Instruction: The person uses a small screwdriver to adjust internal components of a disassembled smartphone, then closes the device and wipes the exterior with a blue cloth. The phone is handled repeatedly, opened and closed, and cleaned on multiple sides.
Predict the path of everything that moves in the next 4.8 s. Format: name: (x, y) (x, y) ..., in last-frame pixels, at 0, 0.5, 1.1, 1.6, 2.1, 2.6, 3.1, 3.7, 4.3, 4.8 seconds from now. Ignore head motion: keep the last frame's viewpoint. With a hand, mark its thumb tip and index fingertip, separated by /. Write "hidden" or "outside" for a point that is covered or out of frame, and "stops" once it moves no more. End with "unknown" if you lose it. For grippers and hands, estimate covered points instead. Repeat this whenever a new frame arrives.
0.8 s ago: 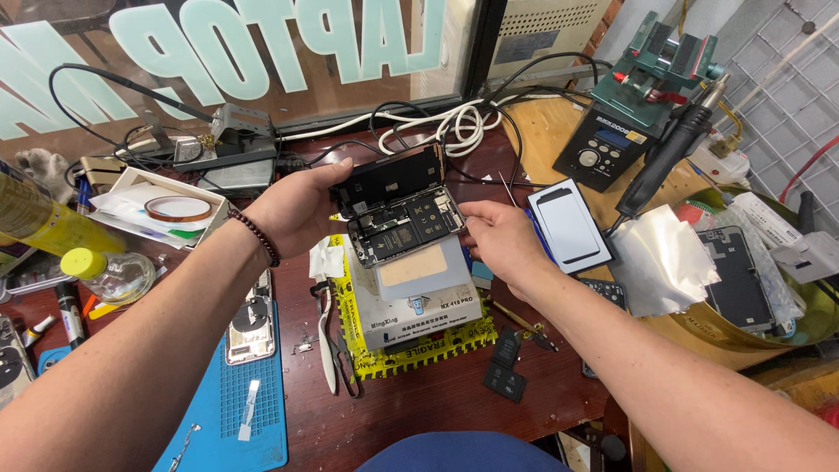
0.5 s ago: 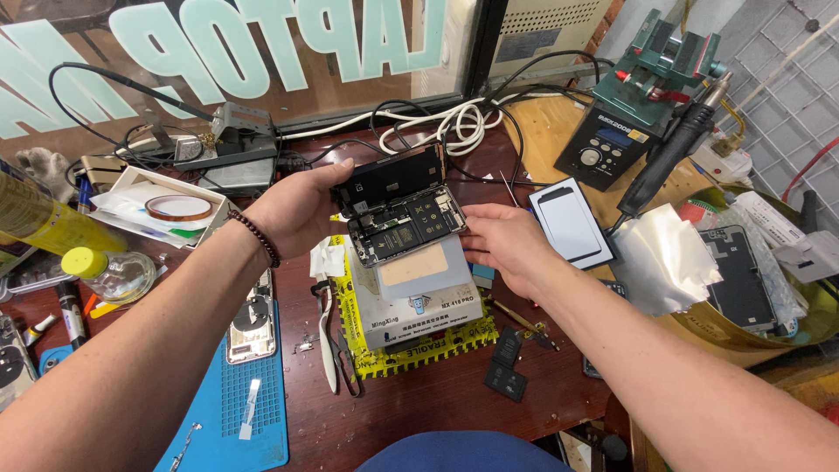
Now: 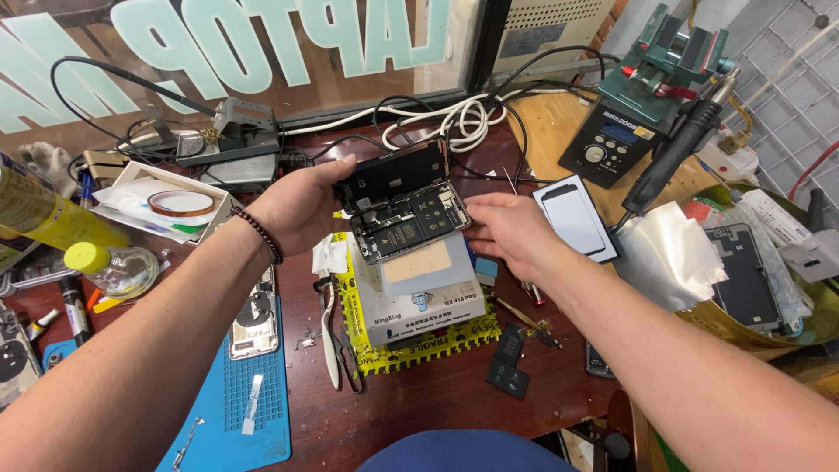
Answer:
black smartphone: (405, 210) (402, 210) (402, 211) (402, 212) (402, 210) (400, 212) (403, 214) (409, 227) (402, 225) (356, 165)
left hand: (350, 157)/(378, 169) (351, 160)/(377, 169) (349, 161)/(374, 170) (349, 161)/(376, 173) (349, 160)/(376, 173) (345, 157)/(373, 168) (350, 157)/(377, 171) (385, 235)/(395, 211) (349, 227)/(366, 237) (242, 111)/(338, 114)
right hand: (469, 208)/(461, 207) (458, 196)/(460, 200) (467, 220)/(465, 216) (462, 217)/(461, 220) (447, 205)/(450, 208) (439, 191)/(440, 193) (443, 194)/(439, 190) (457, 226)/(431, 186) (452, 243)/(401, 203) (386, 227)/(370, 152)

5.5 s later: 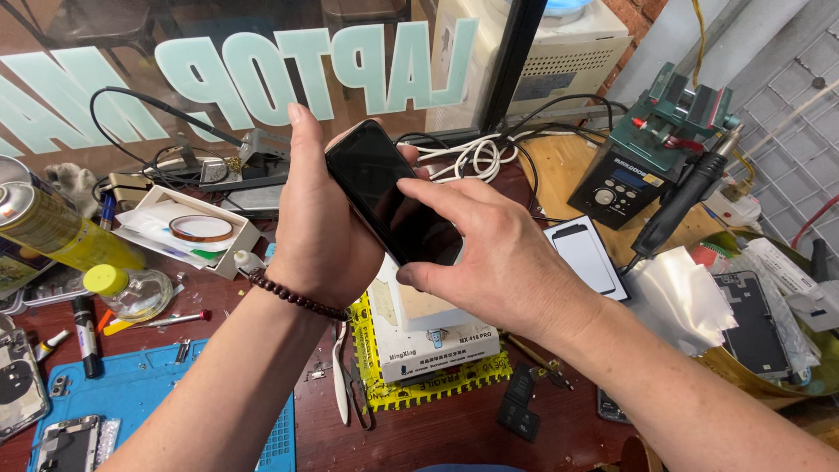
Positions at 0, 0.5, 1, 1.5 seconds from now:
black smartphone: (393, 198) (399, 212) (401, 217) (402, 231)
left hand: (283, 111)/(380, 127) (253, 85)/(395, 113) (328, 107)/(393, 125) (408, 172)/(422, 178)

